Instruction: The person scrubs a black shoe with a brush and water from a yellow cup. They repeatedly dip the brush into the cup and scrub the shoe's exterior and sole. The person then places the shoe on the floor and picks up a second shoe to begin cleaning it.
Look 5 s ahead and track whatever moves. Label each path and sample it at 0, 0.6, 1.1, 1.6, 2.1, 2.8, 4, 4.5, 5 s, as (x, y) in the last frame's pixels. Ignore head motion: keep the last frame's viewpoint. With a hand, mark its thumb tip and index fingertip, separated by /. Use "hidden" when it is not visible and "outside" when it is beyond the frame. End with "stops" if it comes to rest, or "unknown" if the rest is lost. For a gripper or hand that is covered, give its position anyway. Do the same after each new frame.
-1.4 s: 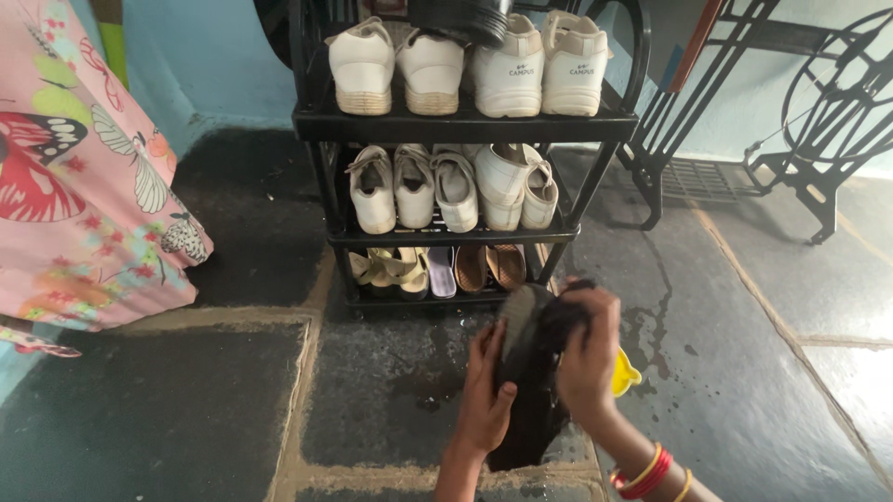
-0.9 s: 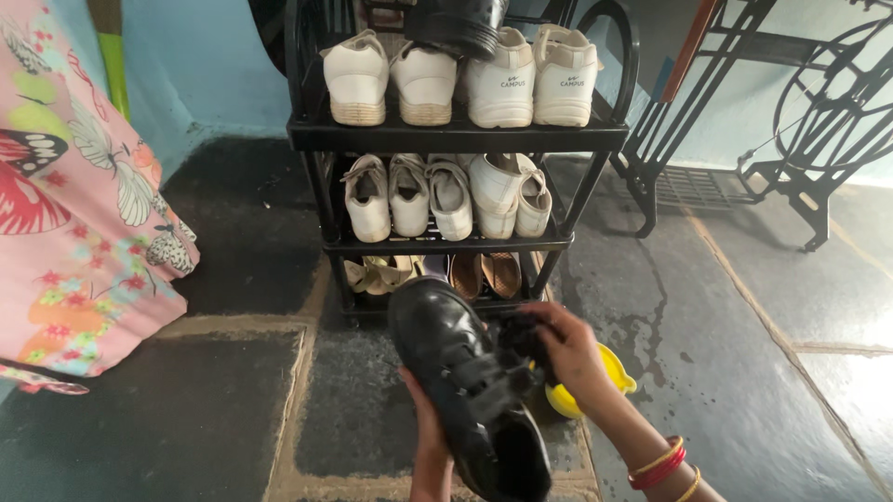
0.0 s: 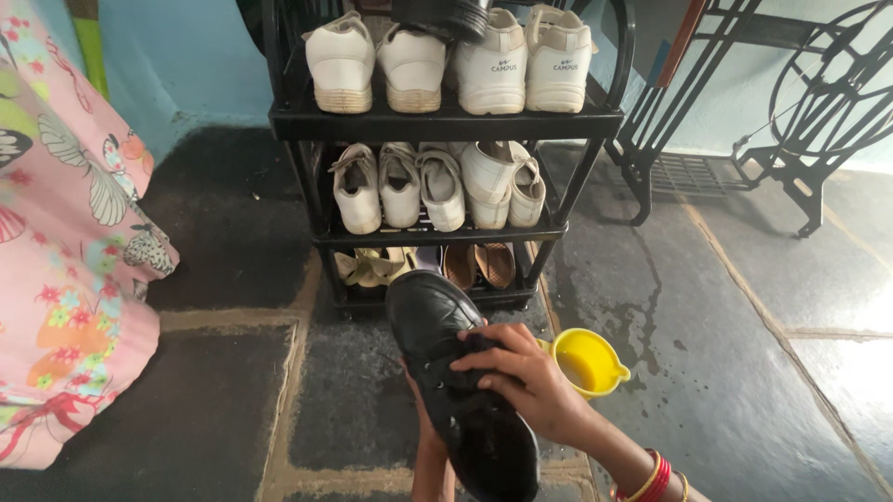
black lace-up shoe: (460, 383) (502, 390) (418, 369) (413, 370) (386, 360) (388, 361) outside (544, 3) outside
black scrubbing cloth: (484, 350) (531, 306) (524, 374) (495, 358) (493, 369) (516, 366) outside outside (559, 123)
left hand: (402, 358)/(452, 334) (443, 358)/(490, 348) (382, 357)/(435, 322) (367, 403)/(405, 345) (339, 397)/(370, 349) (331, 398)/(358, 356) (497, 300)/(496, 216) (502, 218)/(497, 176) (527, 148)/(484, 108)
right hand: (486, 386)/(462, 366) (519, 333)/(500, 301) (515, 354)/(495, 337) (487, 369)/(490, 334) (498, 367)/(489, 329) (507, 345)/(493, 315) outside outside (533, 129)/(567, 93)

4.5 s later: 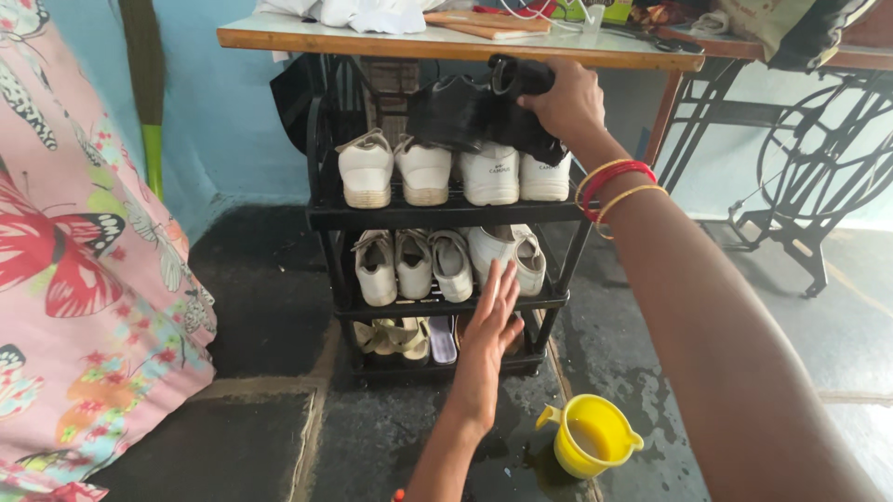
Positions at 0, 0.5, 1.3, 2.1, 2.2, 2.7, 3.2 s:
black lace-up shoe: (530, 119) (633, 107) hidden hidden hidden hidden hidden
black scrubbing cloth: (520, 77) (544, 215) (356, 404) (378, 433) (402, 434) (469, 397) (511, 436)
black shoe with velcro straps: hidden outside outside (397, 492) (451, 501) stops
left hand: (494, 296)/(493, 258) (519, 234)/(483, 200) outside outside/(330, 481) outside/(330, 482) (388, 469)/(386, 437) outside/(473, 450)
right hand: (519, 102)/(542, 65) (523, 220)/(550, 191) (339, 395)/(348, 365) (364, 448)/(381, 417) (390, 447)/(406, 419) (461, 382)/(471, 370) (508, 439)/(509, 424)

